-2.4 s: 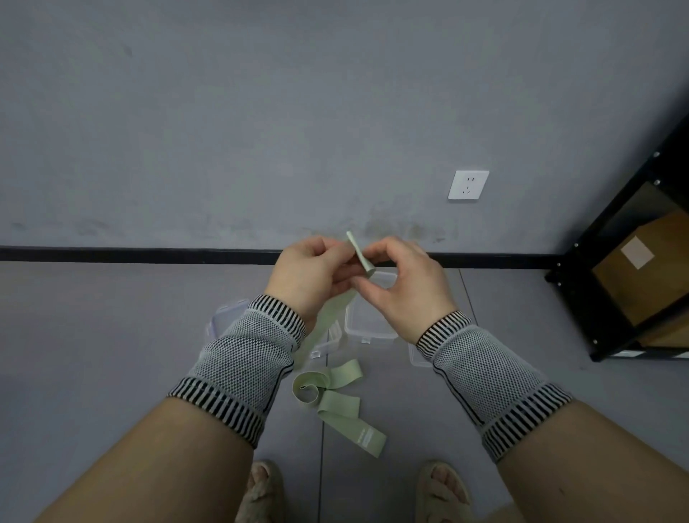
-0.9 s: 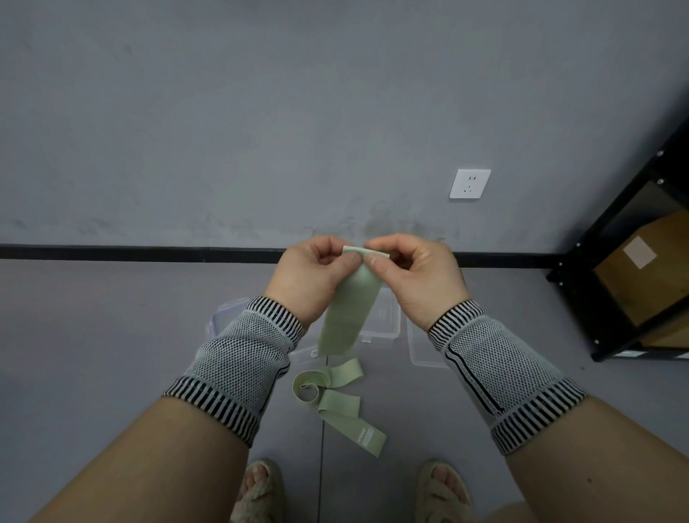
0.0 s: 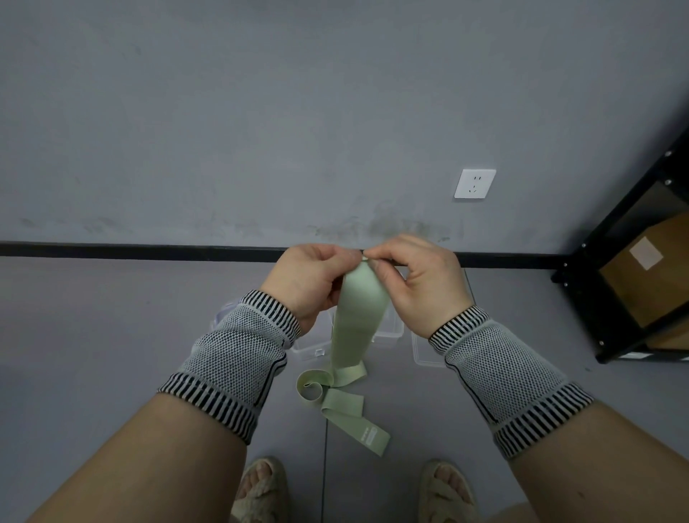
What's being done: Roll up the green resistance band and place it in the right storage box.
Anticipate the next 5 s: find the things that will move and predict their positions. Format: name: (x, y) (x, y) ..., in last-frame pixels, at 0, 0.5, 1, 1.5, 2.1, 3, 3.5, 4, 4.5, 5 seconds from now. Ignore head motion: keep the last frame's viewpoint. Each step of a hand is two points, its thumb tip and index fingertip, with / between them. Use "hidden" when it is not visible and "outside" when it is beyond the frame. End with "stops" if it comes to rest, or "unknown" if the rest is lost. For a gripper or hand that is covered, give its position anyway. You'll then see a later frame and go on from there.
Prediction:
light green resistance band: (358, 307) (361, 316) (362, 316) (359, 307) (376, 313) (362, 312) (374, 306) (355, 296) (390, 290) (373, 298)
left hand: (358, 255)/(366, 266) (360, 255)/(363, 261) (368, 270)/(370, 260) (379, 263)/(370, 257) (371, 258)/(362, 246) (358, 260)/(356, 252) (359, 250)/(354, 239) (361, 246)/(360, 245) (372, 263)/(377, 257) (368, 257)/(373, 260)
right hand: (373, 256)/(367, 254) (372, 254)/(370, 256) (371, 265)/(375, 260) (366, 260)/(369, 255) (383, 246)/(383, 245) (370, 263)/(368, 249) (380, 246)/(378, 247) (368, 258)/(372, 250) (386, 242)/(394, 248) (384, 244)/(387, 244)

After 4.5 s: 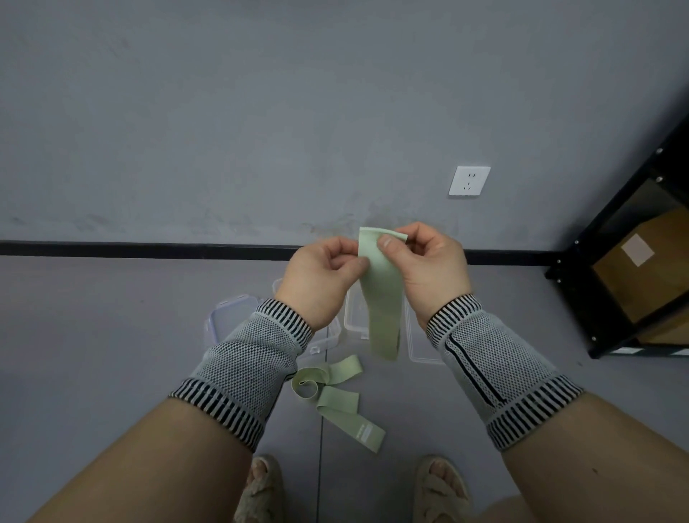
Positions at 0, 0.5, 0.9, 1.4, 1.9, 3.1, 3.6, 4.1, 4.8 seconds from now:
light green resistance band: (383, 287) (367, 295) (359, 302) (364, 308) (341, 316) (360, 309) (360, 310) (354, 309) (352, 309)
left hand: (365, 260)/(370, 254) (361, 254)/(366, 258) (357, 248)/(360, 252) (353, 252)/(362, 261) (352, 257)/(357, 268) (357, 266)/(357, 258) (355, 264)/(352, 260) stops
right hand: (379, 239)/(387, 245) (377, 241)/(380, 241) (368, 249)/(370, 246) (372, 253)/(366, 249) (370, 260)/(355, 261) (362, 261)/(367, 251) (362, 262)/(365, 258) stops

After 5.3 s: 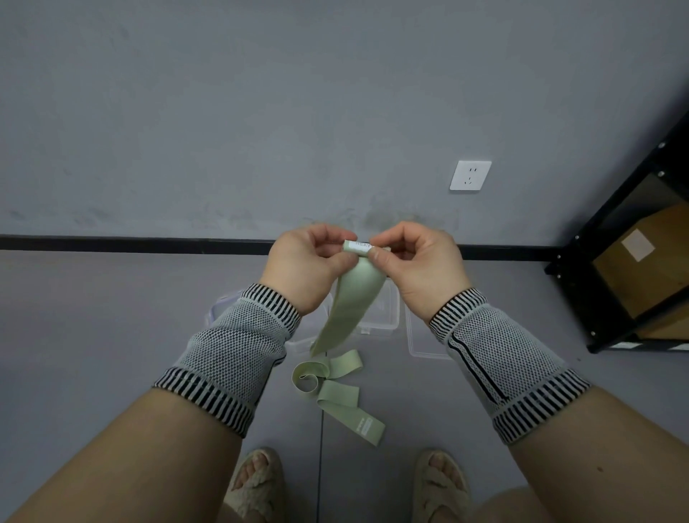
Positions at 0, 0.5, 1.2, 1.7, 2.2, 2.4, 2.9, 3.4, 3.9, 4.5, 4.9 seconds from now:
light green resistance band: (353, 293) (350, 291) (358, 280) (360, 276) (359, 280) (359, 278) (349, 288) (348, 289) (352, 286) (365, 283) (359, 284)
left hand: (352, 258)/(356, 242) (356, 249)/(347, 230) (360, 256)/(351, 254) (360, 255)/(353, 253) (360, 254)/(351, 256) (348, 252)/(345, 255) (344, 252)/(340, 251) (355, 248)/(354, 238) (353, 248)/(351, 237) (360, 258)/(356, 248) (368, 254)/(354, 236)
right hand: (367, 251)/(370, 247) (362, 253)/(372, 253) (382, 242)/(389, 241) (384, 242)/(390, 240) (380, 242)/(388, 240) (378, 239)/(386, 238) (362, 253)/(369, 245) (363, 255)/(362, 249) (362, 250)/(364, 242) (375, 240)/(374, 240) (380, 236)/(381, 236)

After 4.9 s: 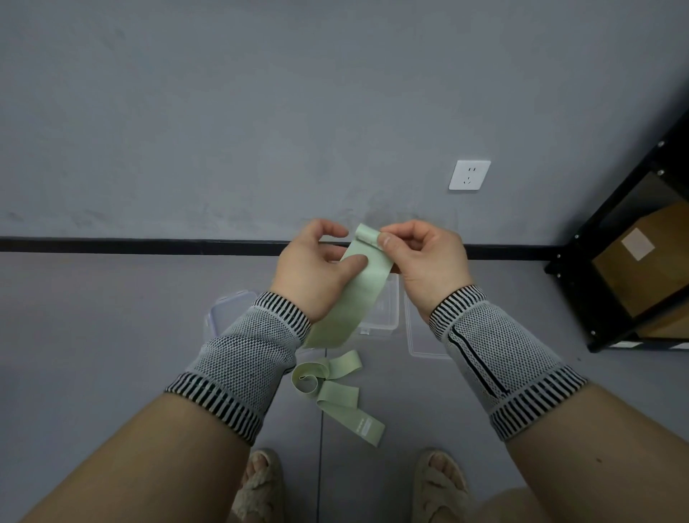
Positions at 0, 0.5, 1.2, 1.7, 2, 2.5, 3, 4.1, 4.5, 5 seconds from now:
light green resistance band: (357, 285) (363, 271) (348, 283) (344, 281) (341, 286) (349, 286) (355, 278) (346, 282) (352, 273) (345, 280)
left hand: (366, 255)/(352, 237) (359, 247)/(355, 246) (345, 248)/(341, 252) (348, 244)/(346, 234) (347, 250)/(348, 238) (353, 255)/(359, 242) (349, 253)/(361, 241) (349, 250)/(353, 235) (348, 253)/(353, 233) (354, 246)/(350, 240)
right hand: (378, 237)/(378, 236) (384, 232)/(380, 233) (366, 239)/(372, 236) (355, 258)/(358, 249) (358, 255)/(361, 247) (366, 249)/(364, 248) (370, 243)/(372, 242) (359, 255)/(355, 248) (368, 247)/(370, 238) (349, 259)/(355, 248)

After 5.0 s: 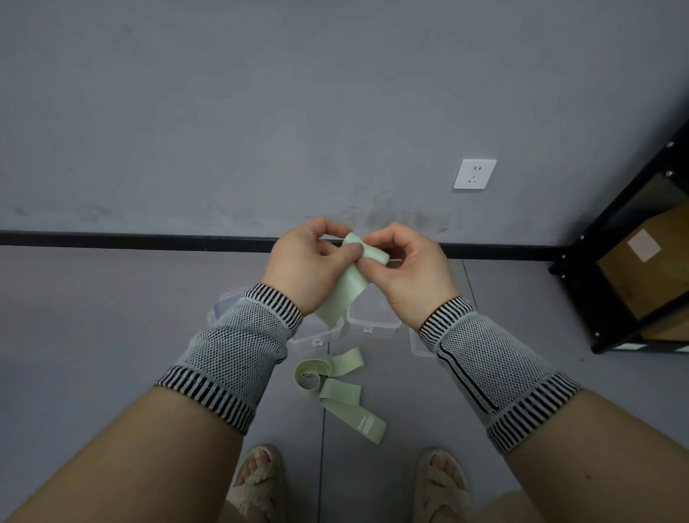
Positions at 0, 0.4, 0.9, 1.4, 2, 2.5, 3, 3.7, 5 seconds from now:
light green resistance band: (351, 277) (340, 274) (343, 291) (348, 299) (352, 295) (350, 288) (352, 280) (347, 280) (352, 269)
left hand: (360, 243)/(356, 238) (341, 250)/(346, 242) (350, 267)/(347, 256) (356, 276)/(341, 258) (357, 267)/(343, 255) (362, 267)/(346, 251) (345, 266)/(352, 263) (352, 260)/(353, 260) (338, 252)/(349, 253)
right hand: (355, 256)/(361, 245) (357, 273)/(347, 246) (351, 304)/(340, 239) (353, 314)/(338, 259) (360, 303)/(336, 257) (361, 281)/(357, 249) (371, 270)/(366, 250) (340, 284)/(358, 255) (369, 256)/(362, 242)

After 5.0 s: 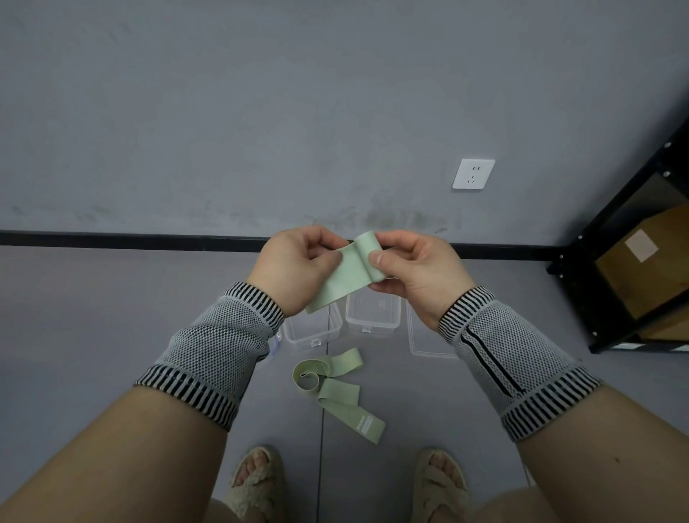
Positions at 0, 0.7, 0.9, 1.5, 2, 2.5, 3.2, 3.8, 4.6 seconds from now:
left hand: (338, 252)/(348, 253) (358, 252)/(348, 255) (355, 255)/(348, 258) (346, 254)/(352, 246) (355, 254)/(360, 251) (353, 251)/(354, 245) (346, 255)/(354, 246) (356, 248)/(351, 226) (346, 251)/(341, 223)
right hand: (368, 257)/(362, 242) (345, 273)/(366, 246) (355, 269)/(357, 244) (364, 262)/(364, 251) (349, 275)/(367, 249) (365, 259)/(355, 249) (354, 264)/(367, 249) stops

